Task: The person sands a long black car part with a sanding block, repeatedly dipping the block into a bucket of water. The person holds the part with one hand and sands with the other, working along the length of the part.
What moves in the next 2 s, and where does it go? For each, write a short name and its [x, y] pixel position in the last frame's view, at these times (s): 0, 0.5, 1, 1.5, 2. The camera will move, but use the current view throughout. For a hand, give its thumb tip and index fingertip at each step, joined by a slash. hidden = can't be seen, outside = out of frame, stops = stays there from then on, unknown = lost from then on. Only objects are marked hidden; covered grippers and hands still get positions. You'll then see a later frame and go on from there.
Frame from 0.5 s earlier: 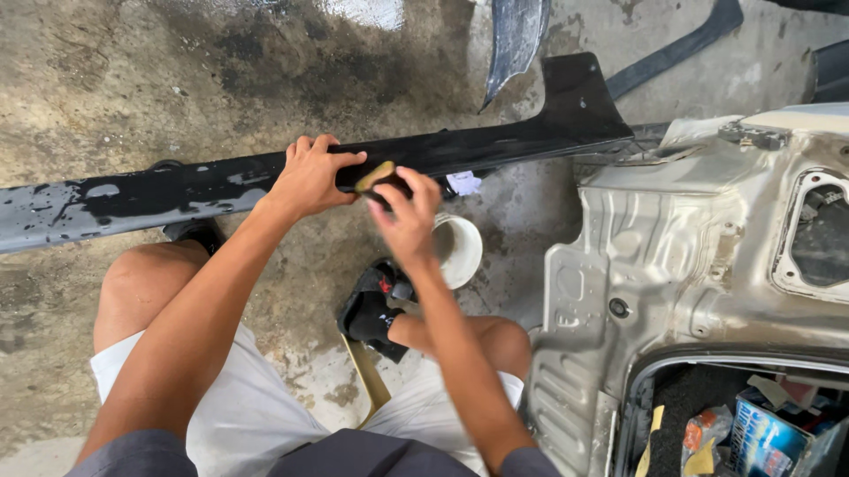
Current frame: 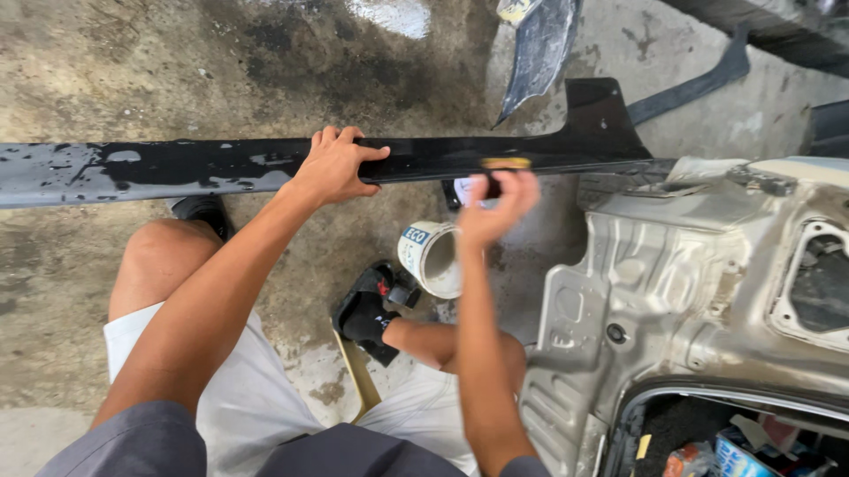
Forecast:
black and yellow sanding block: [501, 174] [575, 175] [460, 175] [395, 169] [568, 152]
left hand: [376, 194]/[384, 152] [376, 193]/[387, 152] [371, 192]/[386, 139] stops
right hand: [481, 177]/[498, 176] [551, 176]/[574, 173] [448, 196]/[458, 181] [392, 186]/[397, 164] [561, 149]/[576, 137]

